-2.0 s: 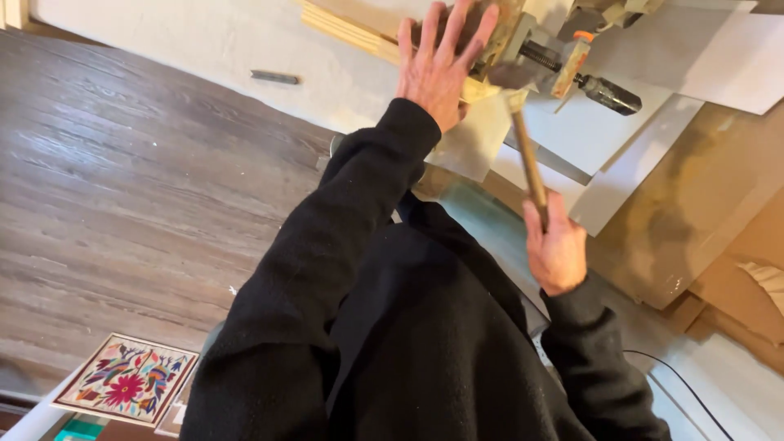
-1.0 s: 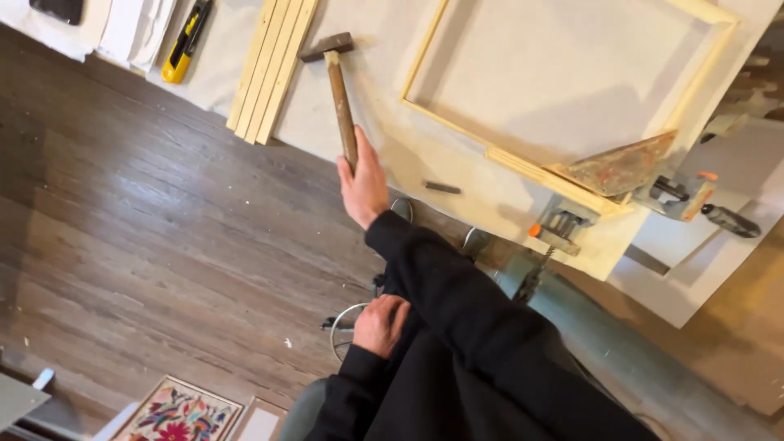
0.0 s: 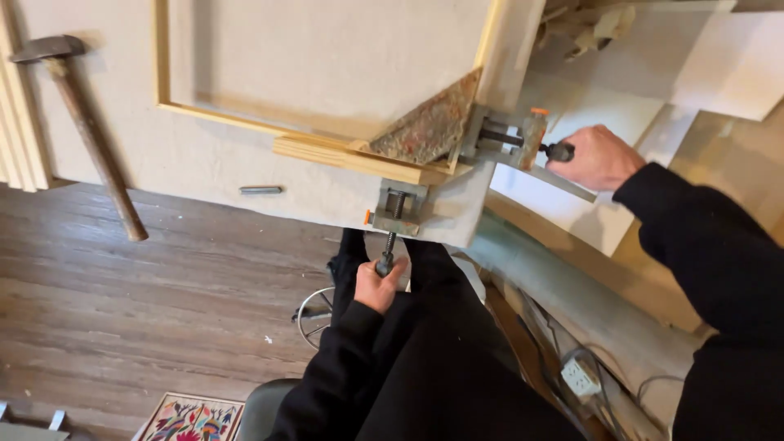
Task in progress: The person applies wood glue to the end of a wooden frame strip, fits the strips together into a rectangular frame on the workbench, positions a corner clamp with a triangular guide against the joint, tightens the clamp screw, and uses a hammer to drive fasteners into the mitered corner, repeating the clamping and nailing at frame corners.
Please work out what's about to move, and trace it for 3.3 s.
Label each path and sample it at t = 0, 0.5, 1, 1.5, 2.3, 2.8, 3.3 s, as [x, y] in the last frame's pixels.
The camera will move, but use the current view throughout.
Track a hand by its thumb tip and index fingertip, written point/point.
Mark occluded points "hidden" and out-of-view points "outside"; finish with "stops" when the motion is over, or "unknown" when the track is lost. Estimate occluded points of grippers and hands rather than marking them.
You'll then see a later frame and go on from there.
paint-stained triangular guide: [431, 126] [431, 126] [431, 126] [431, 126] [431, 126] [431, 126] [440, 112]
dark clamp screw handle: [568, 152] [562, 147] [584, 144] [595, 146] [587, 140] [584, 136] [579, 141]
left hand: [403, 255]/[393, 274] [399, 266]/[385, 280] [402, 272]/[379, 259] [374, 264]/[399, 288] [375, 269]/[402, 288] [432, 191]/[375, 157] [444, 147]/[403, 82]
right hand: [552, 163]/[570, 162] [549, 144]/[561, 139] [599, 127]/[587, 173] [593, 143]/[609, 133] [589, 154]/[603, 143] [573, 153]/[601, 141] [575, 153]/[598, 138]

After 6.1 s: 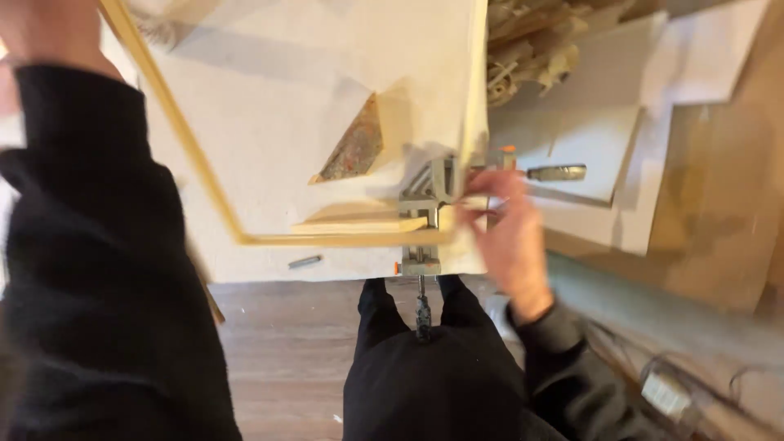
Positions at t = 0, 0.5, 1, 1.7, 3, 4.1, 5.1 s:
rectangular wooden frame: [306, 86] [358, 78] [370, 71] hidden [349, 71] [333, 71] [319, 79]
paint-stained triangular guide: [354, 147] [354, 147] [354, 147] [354, 147] [393, 85] [437, 129] [416, 146]
short mitered wood strip: [361, 225] [361, 225] [361, 225] [361, 225] [361, 225] [361, 225] [370, 184]
right hand: [459, 204]/[470, 180] [321, 238]/[332, 213] [320, 203]/[313, 188] [436, 210]/[439, 189] [488, 96]/[493, 88] [467, 79]/[470, 59] [441, 164]/[406, 131]

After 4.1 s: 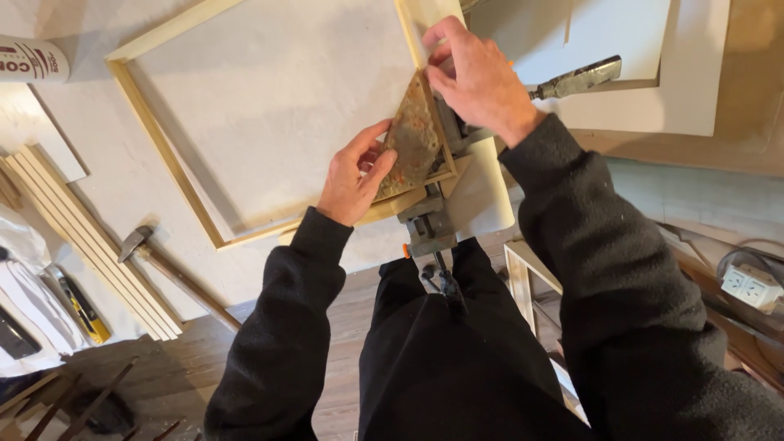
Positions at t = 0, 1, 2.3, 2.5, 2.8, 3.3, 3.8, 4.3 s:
rectangular wooden frame: [288, 104] [259, 121] [303, 90] stops
paint-stained triangular guide: [412, 141] [395, 163] [416, 137] [416, 137] [423, 130] [433, 125] [437, 128] [435, 121]
short mitered wood strip: [374, 212] [359, 216] [402, 197] [408, 194] [413, 193] [419, 190] [424, 190] [423, 183]
left hand: [394, 155]/[390, 120] [336, 234]/[350, 198] [371, 224]/[396, 205] [384, 216]/[409, 198] [412, 212]/[433, 190] [425, 208]/[439, 187] [432, 207]/[444, 184] [432, 207]/[443, 182]
right hand: [433, 70]/[431, 44] [428, 171]/[380, 148] [446, 300]/[463, 272] [445, 301]/[464, 273] [439, 306]/[464, 270] [449, 303]/[471, 282] [476, 290]/[466, 282] [480, 285]/[452, 281]

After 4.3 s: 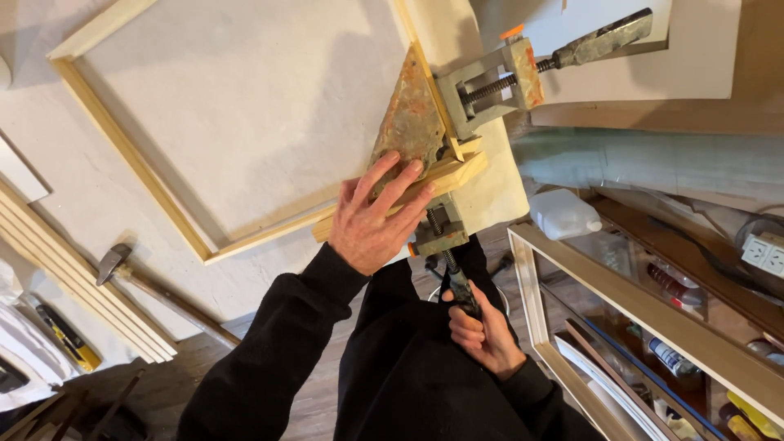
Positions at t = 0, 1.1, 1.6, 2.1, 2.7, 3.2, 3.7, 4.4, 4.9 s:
rectangular wooden frame: [263, 98] [263, 98] [282, 81] [295, 70] stops
paint-stained triangular guide: [413, 120] [435, 122] [442, 125] [443, 120] [436, 114] [432, 119] [431, 122] [430, 121] [425, 105]
short mitered wood strip: [407, 191] [412, 207] [413, 207] [417, 199] [413, 194] [413, 198] [411, 201] [411, 205] [403, 201]
dark clamp screw handle: [605, 39] [605, 39] [605, 39] [605, 39] [623, 53] [621, 70] [612, 54] [603, 73] [653, 39]
left hand: [420, 212]/[429, 186] [459, 215]/[467, 174] [468, 212]/[484, 164] [471, 205]/[482, 160] [471, 195]/[476, 160] [467, 196]/[473, 161] [468, 194]/[473, 160] [465, 206]/[471, 168] [465, 204]/[459, 159]

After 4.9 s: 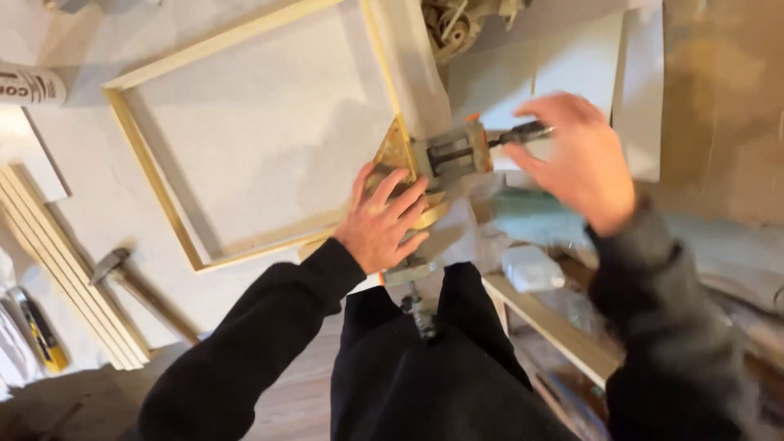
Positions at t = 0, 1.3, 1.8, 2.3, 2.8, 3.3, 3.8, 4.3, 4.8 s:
rectangular wooden frame: [270, 129] [261, 120] [276, 119] [286, 121] [286, 119] [294, 116] [275, 150] [285, 145] [288, 142]
paint-stained triangular guide: [393, 157] [386, 190] stops
short mitered wood strip: [374, 233] [370, 228] [354, 241] [354, 240] [350, 242] [352, 242] [366, 248] [368, 254] [371, 254]
left hand: [424, 236]/[419, 200] [305, 236]/[317, 223] [311, 239]/[322, 231] [315, 240]/[328, 230] [313, 239]/[326, 230] [314, 240]/[324, 233] [297, 262]/[305, 259] stops
right hand: [510, 149]/[526, 121] [375, 247]/[424, 208] [381, 253]/[407, 216] [386, 255]/[411, 215] [386, 254]/[413, 213] [387, 256]/[414, 218] [415, 224]/[438, 209] [422, 228]/[434, 220] [420, 229]/[442, 224]

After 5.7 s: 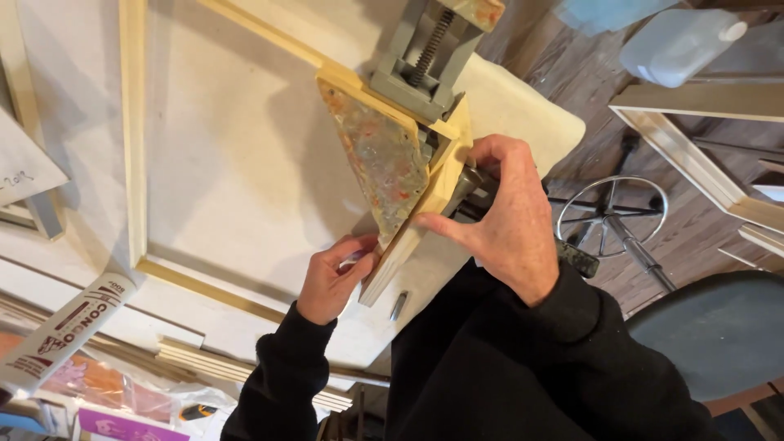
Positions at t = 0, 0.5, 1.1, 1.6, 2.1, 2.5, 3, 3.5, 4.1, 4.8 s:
rectangular wooden frame: [263, 159] [261, 165] [265, 157] [260, 162] [252, 166] [263, 152] [258, 165] [294, 169] stops
dark clamp screw handle: [573, 258] [573, 258] hidden hidden hidden [550, 252] [550, 245] [545, 243] [543, 233] [532, 222]
left hand: [371, 256]/[378, 239] [368, 259]/[375, 241] [369, 259]/[376, 239] [369, 262]/[375, 243] [362, 259]/[368, 241] [371, 254]/[378, 238] [358, 260]/[364, 244] [362, 235]/[351, 207] [405, 72]/[385, 15] [434, 132]/[384, 75]
right hand: [418, 219]/[478, 150] [418, 214]/[476, 145] [441, 191]/[492, 127] [446, 146]/[490, 111] [535, 140]/[530, 125] [541, 272]/[557, 235] [554, 228]/[536, 254] [531, 252]/[535, 220] [526, 242]/[529, 221] [507, 231]/[524, 216]

